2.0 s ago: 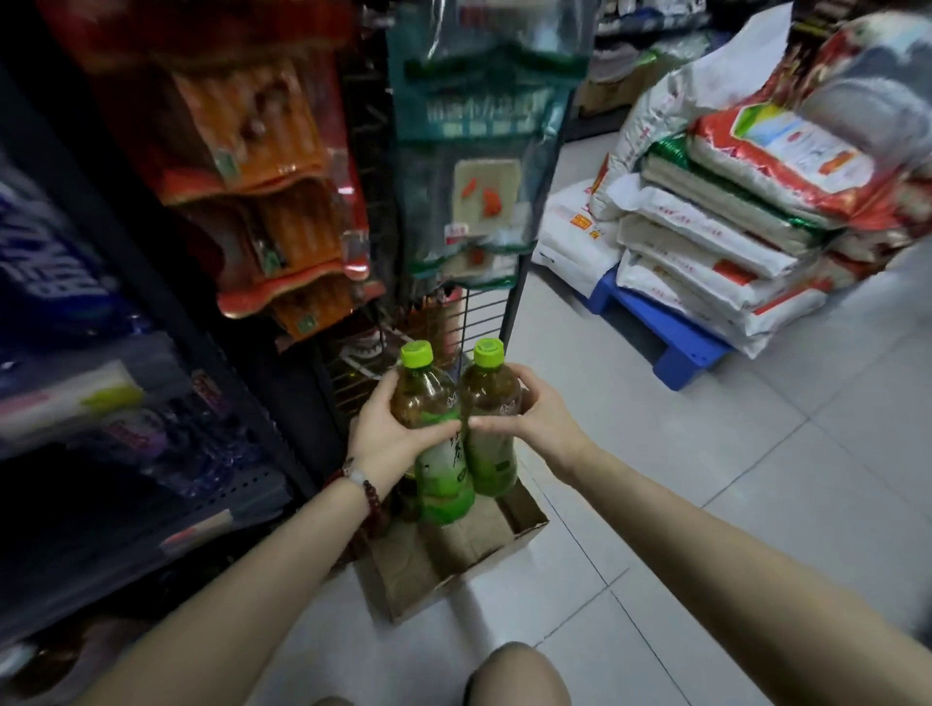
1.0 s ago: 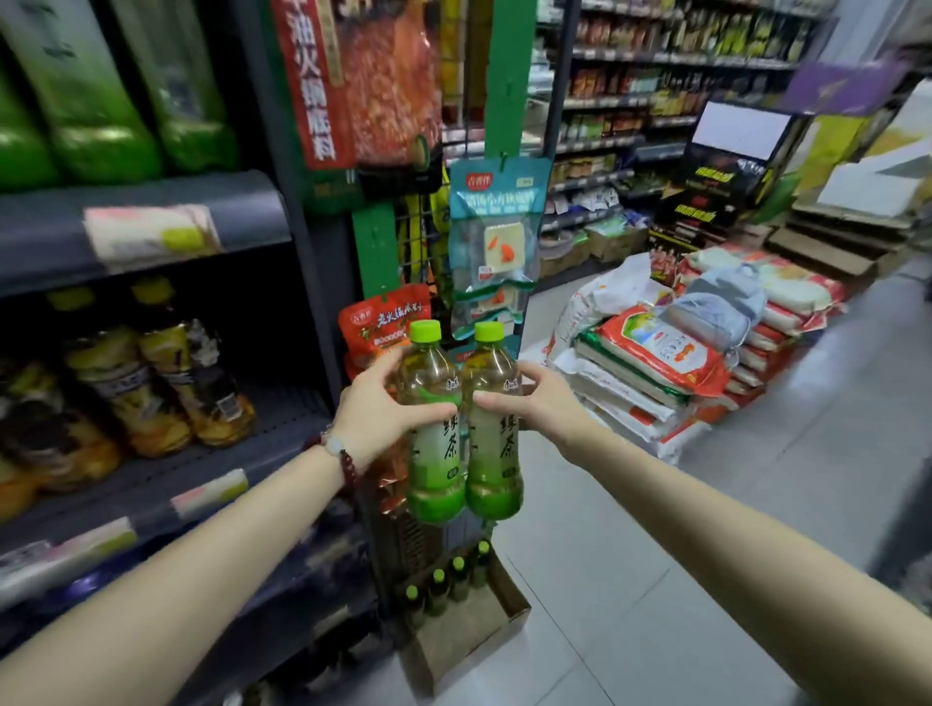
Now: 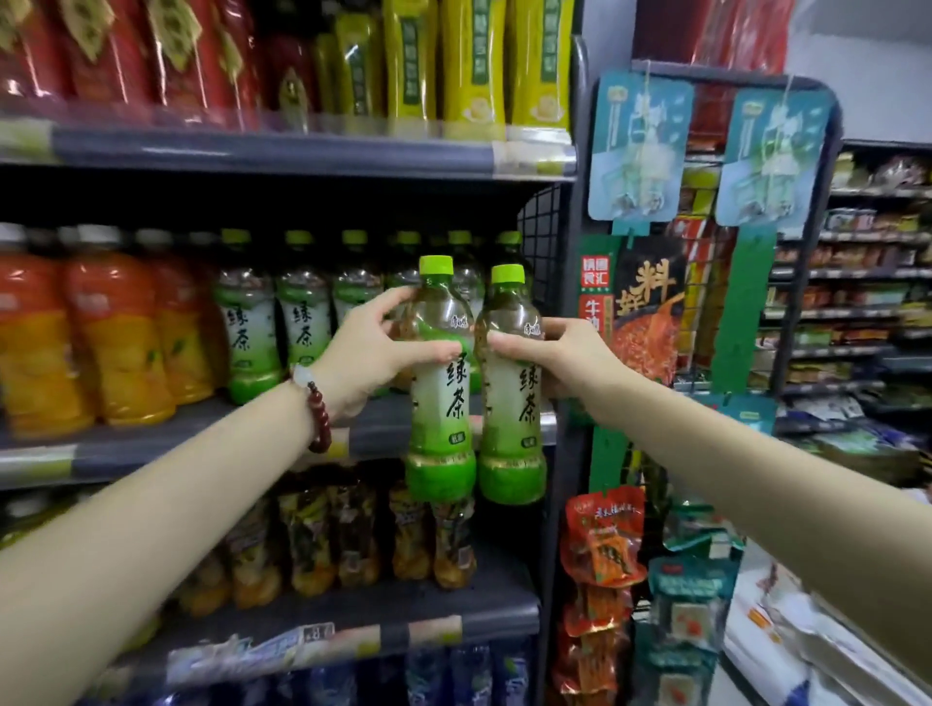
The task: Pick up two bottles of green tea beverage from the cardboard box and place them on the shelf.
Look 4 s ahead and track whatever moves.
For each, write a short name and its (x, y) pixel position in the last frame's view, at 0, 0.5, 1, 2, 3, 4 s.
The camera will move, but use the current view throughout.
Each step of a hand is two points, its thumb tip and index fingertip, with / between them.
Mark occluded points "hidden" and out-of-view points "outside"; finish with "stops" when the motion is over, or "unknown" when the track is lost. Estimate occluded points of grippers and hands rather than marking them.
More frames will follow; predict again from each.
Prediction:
green tea bottle: (438, 381) (312, 303) (223, 310) (206, 326) (206, 327) hidden
green tea bottle: (511, 386) (383, 311) (304, 317) (278, 324) (275, 324) hidden
left hand: (457, 355)/(431, 287) (340, 296)/(311, 220) (259, 314)/(225, 233) (243, 370)/(233, 337) (283, 434)/(282, 411) (649, 669)/(641, 630)
right hand: (480, 336)/(514, 326) (344, 270)/(411, 256) (284, 296)/(353, 266) (260, 355)/(318, 331) (348, 422)/(355, 392) (715, 686)/(713, 660)

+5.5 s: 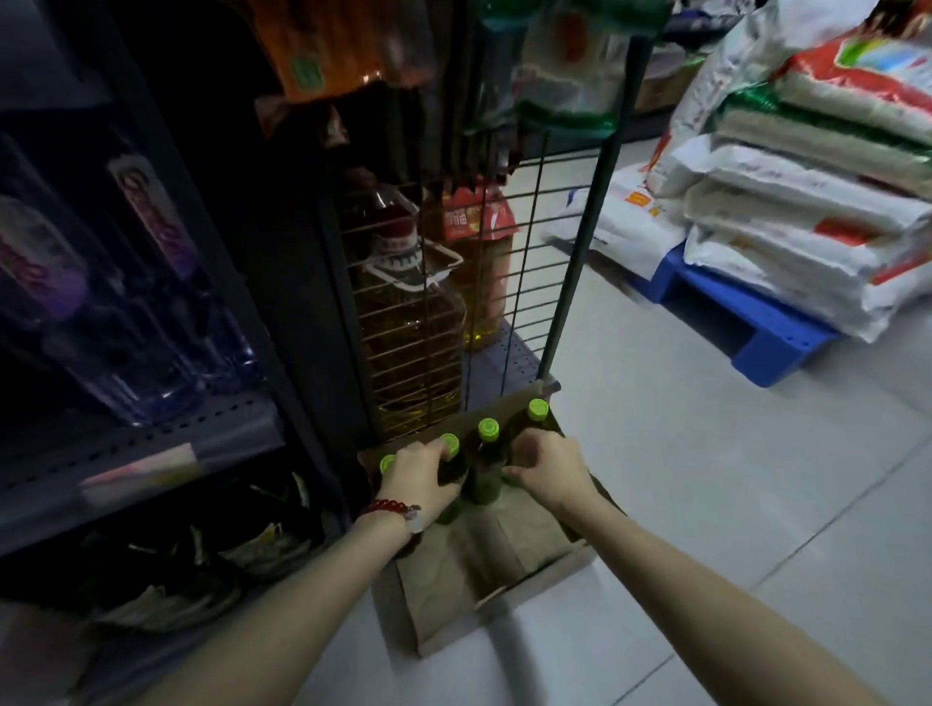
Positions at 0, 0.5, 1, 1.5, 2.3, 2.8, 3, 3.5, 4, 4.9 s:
green tea bottle: (450, 473) (450, 473) (453, 468) (454, 474) (462, 434) (563, 73) hidden hidden hidden hidden
green tea bottle: (486, 461) (486, 461) (488, 455) (491, 463) (520, 433) (701, 105) outside hidden hidden hidden
left hand: (462, 480)/(452, 454) (468, 496)/(426, 451) (468, 476)/(433, 443) (474, 480)/(437, 448) (493, 434)/(449, 381) (649, 31)/outside unknown
right hand: (502, 468)/(509, 452) (490, 480)/(504, 443) (476, 469)/(498, 423) (476, 478)/(499, 433) (496, 434)/(531, 388) (637, 74)/(702, 38) unknown

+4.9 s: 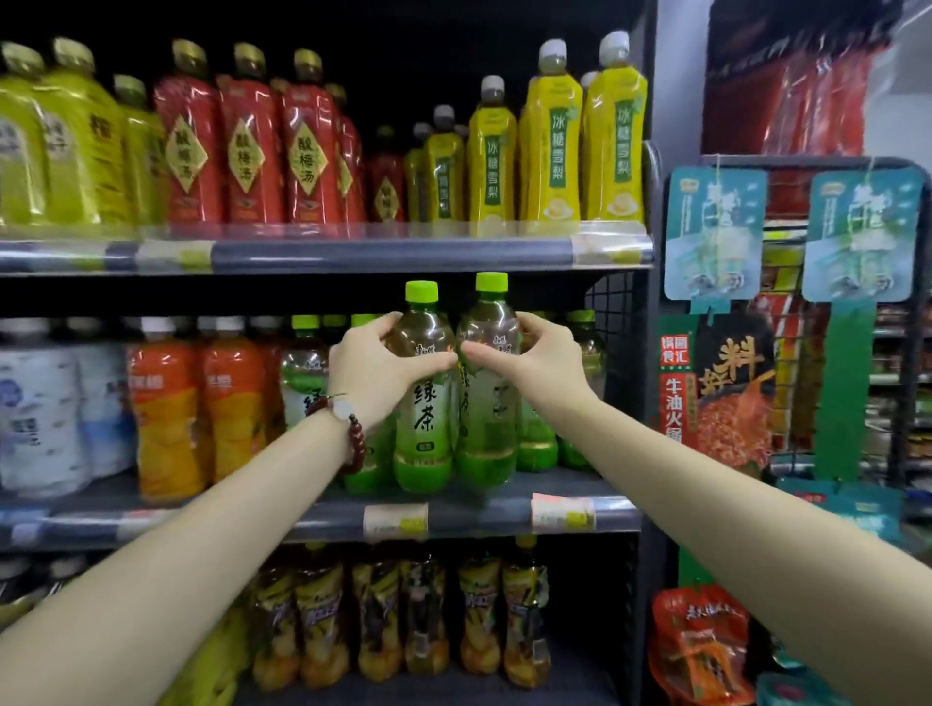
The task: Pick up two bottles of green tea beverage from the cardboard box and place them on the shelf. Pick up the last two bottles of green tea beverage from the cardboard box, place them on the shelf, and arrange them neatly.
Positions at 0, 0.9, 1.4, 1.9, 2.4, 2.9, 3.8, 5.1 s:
green tea bottle: (489, 381) (482, 405) (479, 404) (475, 403) (476, 401) (469, 399) (469, 399) hidden
left hand: (466, 353)/(400, 312) (449, 371)/(400, 332) (440, 429)/(395, 383) (441, 430)/(397, 409) (425, 437)/(403, 418) (483, 506)/(468, 477) outside outside
right hand: (454, 339)/(490, 317) (457, 371)/(497, 342) (462, 427)/(484, 404) (460, 444)/(501, 409) (469, 445)/(503, 415) (541, 501)/(544, 480) outside outside

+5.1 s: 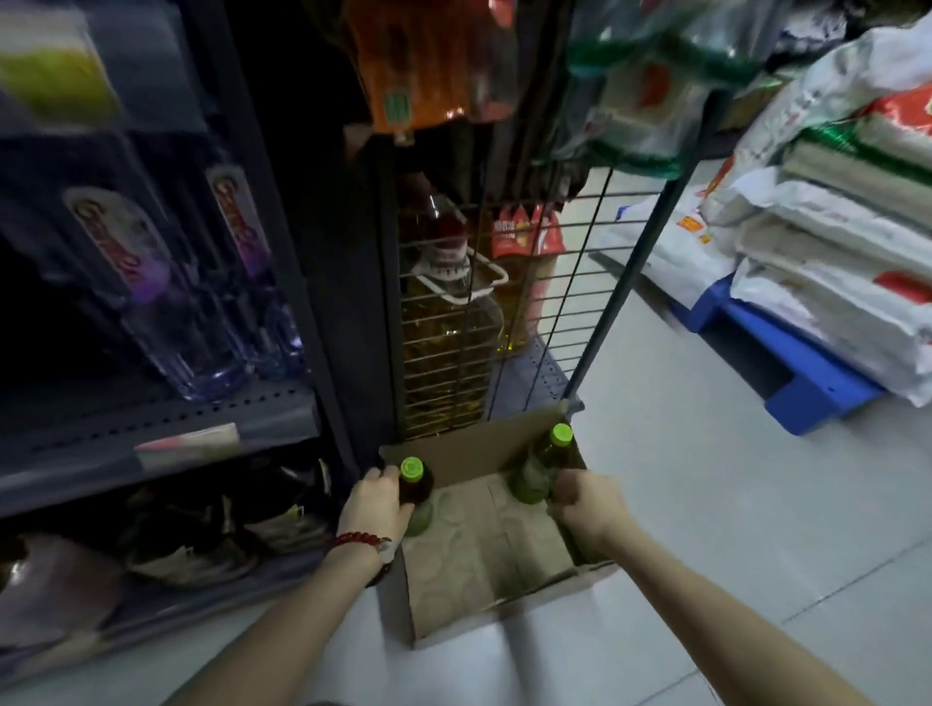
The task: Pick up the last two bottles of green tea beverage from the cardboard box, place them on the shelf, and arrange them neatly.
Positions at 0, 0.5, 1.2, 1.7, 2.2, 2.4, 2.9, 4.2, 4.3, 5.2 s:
green tea bottle: (415, 495) (429, 488) (452, 476) (452, 479) (481, 428) (514, 331) hidden hidden hidden hidden
green tea bottle: (543, 464) (547, 461) (537, 455) (531, 468) (544, 439) (578, 379) outside hidden hidden hidden
left hand: (413, 499)/(399, 475) (424, 516)/(399, 487) (467, 492)/(440, 447) (472, 477)/(430, 453) (509, 429)/(458, 397) (546, 346)/(474, 319) unknown
right hand: (550, 507)/(556, 502) (539, 475)/(559, 446) (512, 456)/(553, 425) (510, 470)/(544, 443) (520, 444)/(549, 406) (547, 378)/(578, 331) unknown

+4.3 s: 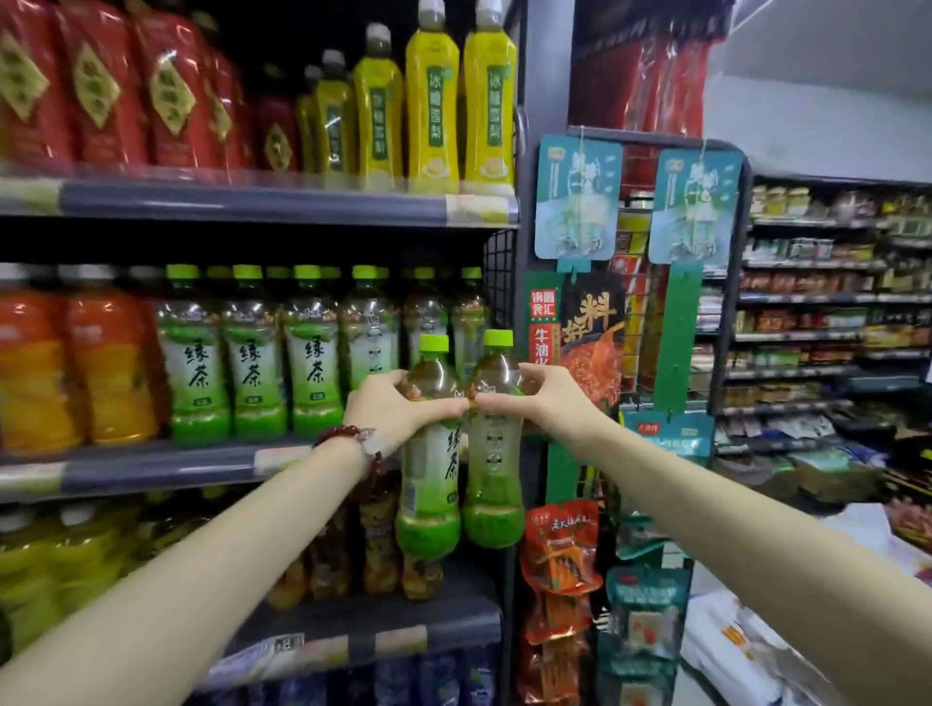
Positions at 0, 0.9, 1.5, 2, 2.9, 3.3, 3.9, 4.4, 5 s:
green tea bottle: (431, 448) (415, 338) (430, 347) stops
green tea bottle: (495, 440) (472, 335) (470, 349) stops
left hand: (480, 400)/(426, 392) (445, 324)/(400, 275) (451, 369)/(423, 343) (442, 374)/(409, 349) (438, 382)/(398, 362) (442, 382)/(394, 354) (427, 379)/(402, 364) (413, 397)/(401, 373) (333, 397)/(314, 378)
right hand: (472, 395)/(508, 357) (449, 320)/(476, 283) (458, 381)/(475, 349) (473, 370)/(490, 352) (477, 366)/(497, 347) (470, 368)/(496, 349) (470, 371)/(496, 360) (481, 398)/(487, 395) (417, 399)/(425, 386)

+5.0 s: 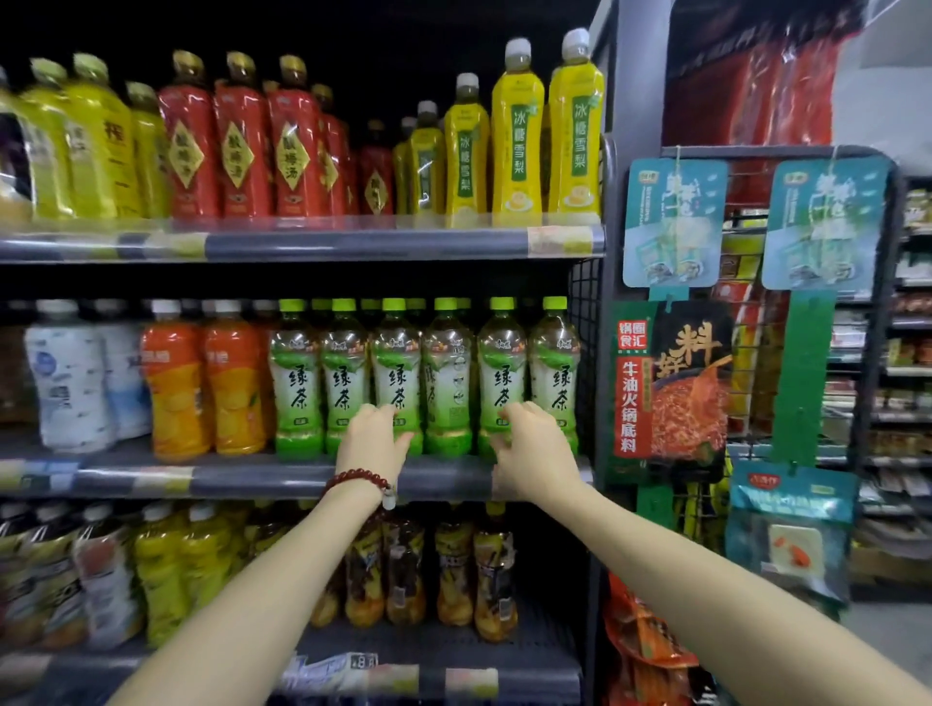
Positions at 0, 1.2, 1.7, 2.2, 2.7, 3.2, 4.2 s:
left hand: (412, 425)/(396, 405) (401, 404)/(379, 382) (390, 407)/(375, 385) (383, 429)/(377, 404) (321, 436)/(318, 421) (297, 405)/(278, 383) (287, 412)/(293, 389)
right hand: (493, 432)/(501, 419) (432, 400)/(471, 383) (436, 401)/(474, 382) (457, 436)/(462, 414) (399, 447)/(408, 423) (334, 397)/(375, 378) (329, 403)/(355, 404)

